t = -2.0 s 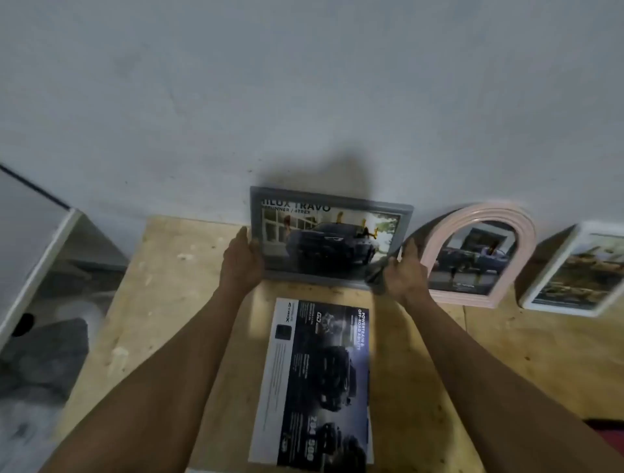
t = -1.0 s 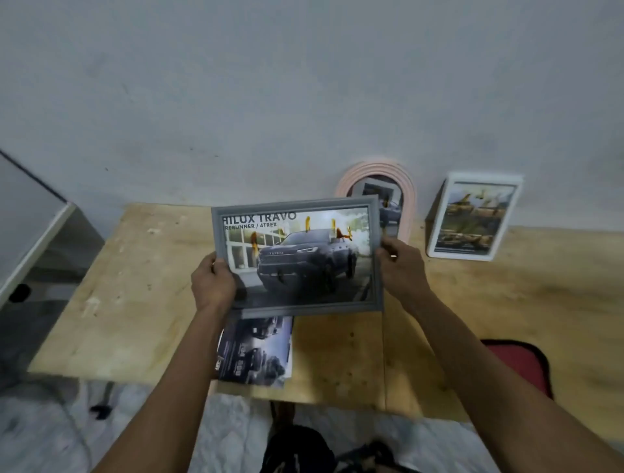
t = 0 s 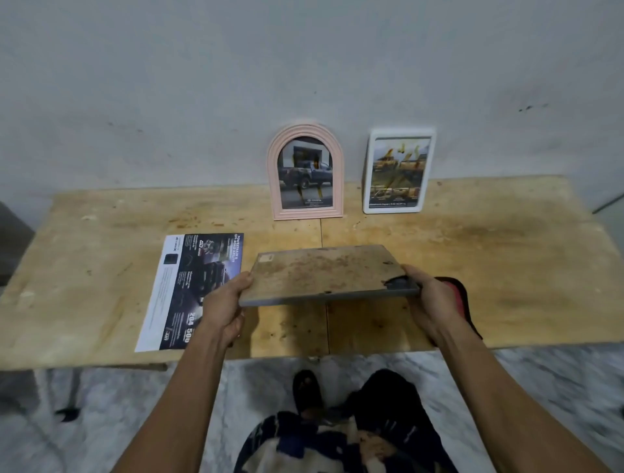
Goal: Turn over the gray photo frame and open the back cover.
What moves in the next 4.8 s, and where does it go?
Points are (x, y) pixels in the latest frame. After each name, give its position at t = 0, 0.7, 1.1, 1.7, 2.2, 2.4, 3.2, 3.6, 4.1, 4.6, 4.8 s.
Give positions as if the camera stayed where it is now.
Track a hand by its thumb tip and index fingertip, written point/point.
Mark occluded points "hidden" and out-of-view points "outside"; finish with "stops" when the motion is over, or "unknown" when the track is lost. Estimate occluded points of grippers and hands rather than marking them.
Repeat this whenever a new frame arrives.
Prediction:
gray photo frame: (328, 281) (325, 293) stops
brown stained backing board: (327, 271) (325, 292) (325, 293) (324, 292) (326, 293) (332, 293) (349, 292) (361, 290) (370, 288) (367, 289) (357, 289)
left hand: (252, 283)/(256, 279) (282, 307)/(265, 295) (298, 314)/(273, 288) (306, 320)/(283, 279) (305, 320)/(277, 277) (306, 320)/(271, 277) (312, 337)/(276, 280) (313, 337)/(275, 281) (313, 342)/(277, 281) (315, 331)/(299, 284) (305, 299)/(297, 280)
right hand: (403, 272)/(396, 272) (395, 305)/(388, 297) (392, 305)/(386, 311) (385, 292)/(400, 298) (377, 297)/(378, 307) (380, 295)/(384, 301) (397, 298)/(400, 300) (409, 287)/(414, 286) (428, 286)/(430, 284) (431, 294)/(433, 284) (421, 295)/(431, 285)

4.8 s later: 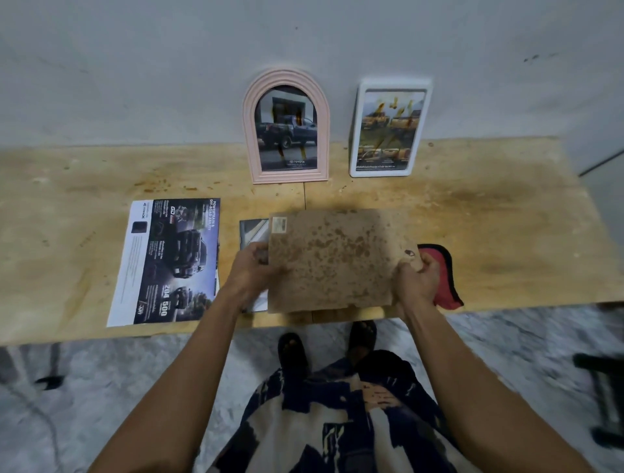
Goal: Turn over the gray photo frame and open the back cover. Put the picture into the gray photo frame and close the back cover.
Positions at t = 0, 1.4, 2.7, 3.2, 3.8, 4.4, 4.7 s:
brown stained backing board: (341, 259) (406, 228) (428, 218) stops
gray pickup truck picture: (255, 244) (255, 244) (255, 244) (307, 265) stops
left hand: (287, 271)/(279, 251) (387, 219)/(389, 213) (280, 272)/(265, 266) (262, 265)/(255, 257) (281, 262)/(254, 259) (281, 266)/(243, 261) (277, 267)/(246, 256)
right hand: (406, 264)/(417, 254) (476, 231)/(485, 226) (356, 274)/(361, 256) (348, 274)/(362, 251) (345, 275)/(363, 249) (337, 274)/(361, 249) (334, 274)/(361, 249)

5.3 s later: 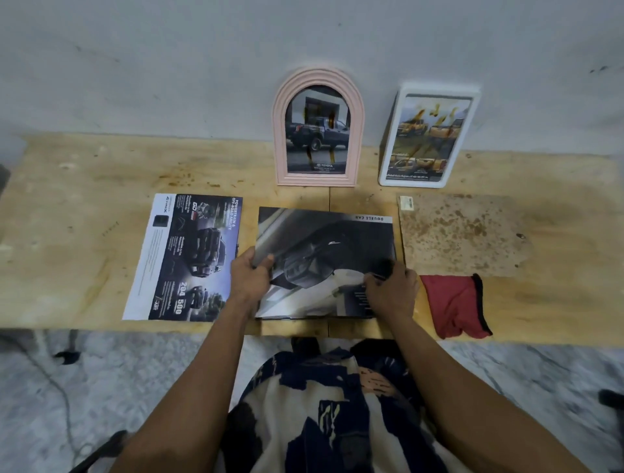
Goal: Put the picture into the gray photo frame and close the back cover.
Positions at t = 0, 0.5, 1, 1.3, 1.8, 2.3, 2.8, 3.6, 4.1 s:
gray pickup truck picture: (325, 263) (286, 274) (240, 285) (178, 270) (73, 263) (84, 253) stops
car brochure picture with white strip: (186, 257) (186, 257) (186, 257) (186, 257) (186, 257) (186, 257) (186, 257) (186, 257) (198, 235)
left hand: (271, 257)/(273, 256) (226, 295)/(228, 292) (207, 338)/(202, 334) (102, 301)/(101, 300) (9, 289)/(1, 281) (23, 275)/(21, 266) (71, 255)/(73, 255) (139, 264)/(138, 260) (139, 244)/(140, 243)
right hand: (370, 274)/(392, 262) (364, 259)/(363, 265) (285, 300)/(284, 290) (226, 280)/(221, 264) (102, 256)/(111, 254) (111, 252)/(118, 252) (151, 261)/(165, 246) (209, 261)/(220, 259) (225, 255)/(223, 254)

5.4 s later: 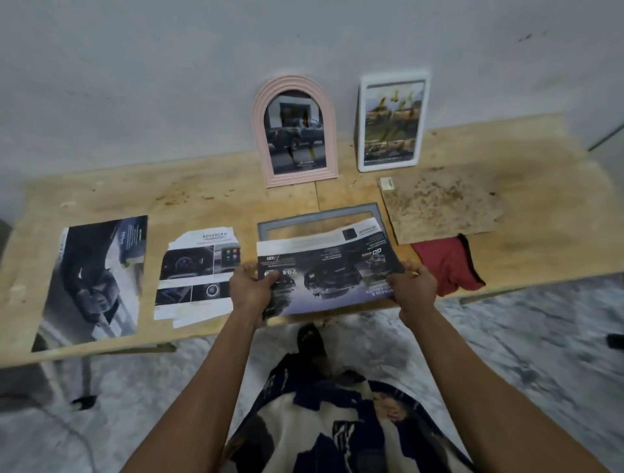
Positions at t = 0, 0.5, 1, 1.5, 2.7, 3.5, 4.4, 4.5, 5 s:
brown stained backing board: (442, 204) (442, 204) (442, 204) (442, 204) (442, 204) (445, 204) (411, 221) (390, 227) (346, 254)
car brochure picture with white strip: (329, 267) (327, 257) (327, 255) (327, 256) (325, 255) (312, 259) stops
left hand: (281, 273)/(262, 270) (291, 278)/(280, 262) (286, 276)/(265, 252) (298, 285)/(272, 252) (300, 285)/(270, 250) (424, 206)/(416, 206) (387, 216)/(360, 212) (363, 224)/(334, 221) (305, 252)/(283, 253)
right hand: (389, 280)/(398, 268) (385, 264)/(392, 259) (387, 260)/(393, 254) (364, 269)/(370, 245) (361, 271)/(372, 244) (490, 202)/(499, 190) (460, 191)/(471, 198) (437, 196)/(452, 201) (373, 228)/(404, 215)

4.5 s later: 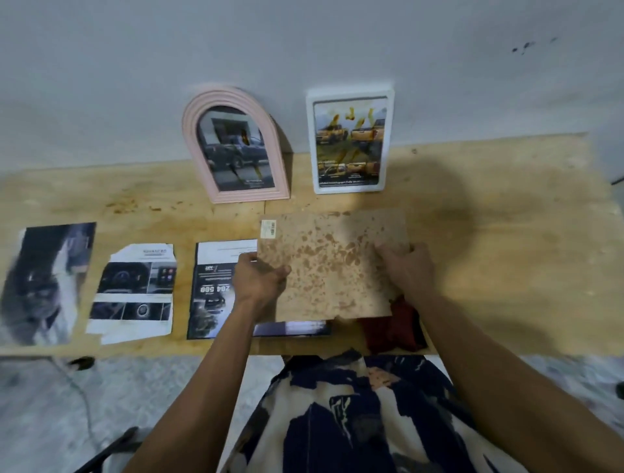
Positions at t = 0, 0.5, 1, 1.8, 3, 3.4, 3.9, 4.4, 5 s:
brown stained backing board: (333, 265) (271, 292) (291, 286) (281, 287) (258, 290) (259, 289) (260, 288) (259, 288) (254, 290)
left hand: (289, 268)/(261, 258) (227, 289)/(209, 284) (200, 297)/(192, 290) (199, 298)/(195, 292) (223, 292)/(203, 265) (226, 294)/(209, 264) (233, 298)/(209, 266) (221, 323)/(210, 282) (211, 317)/(192, 316)
right hand: (379, 243)/(405, 246) (293, 276)/(341, 258) (309, 269)/(361, 250) (308, 272)/(348, 253) (272, 280)/(304, 246) (270, 285)/(296, 255) (281, 318)/(300, 263) (283, 316)/(292, 293) (310, 302)/(326, 287)

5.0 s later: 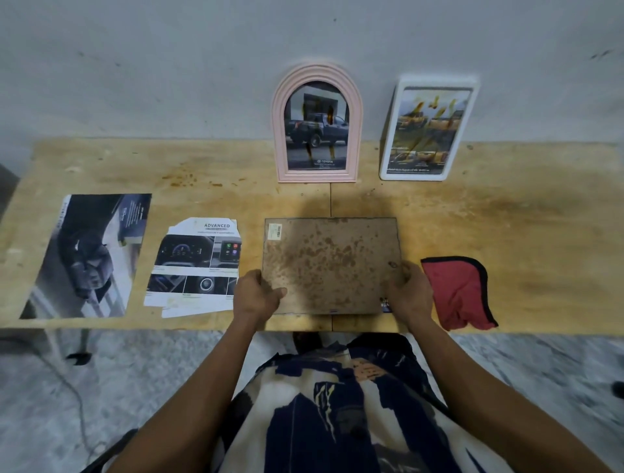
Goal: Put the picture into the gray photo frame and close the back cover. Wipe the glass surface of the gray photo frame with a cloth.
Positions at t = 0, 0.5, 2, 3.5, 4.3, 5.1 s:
gray photo frame: (331, 265) (330, 246) (329, 258) (341, 262) stops
brown stained backing board: (331, 265) (331, 240) hidden hidden hidden hidden
car brochure picture with white strip: hidden hidden (329, 258) (340, 263) stops
red cloth with black trim: (459, 291) (459, 291) (459, 291) (461, 285) (450, 248) (415, 252)
left hand: (287, 290)/(267, 289) (270, 255)/(258, 251) (267, 257)/(263, 252) (280, 271)/(275, 259) (280, 271)/(273, 255) (280, 266)/(274, 250)
right hand: (390, 278)/(402, 265) (401, 238)/(402, 242) (401, 250)/(410, 243) (439, 287)/(449, 270) (465, 244)/(450, 237) (412, 258)/(407, 251)

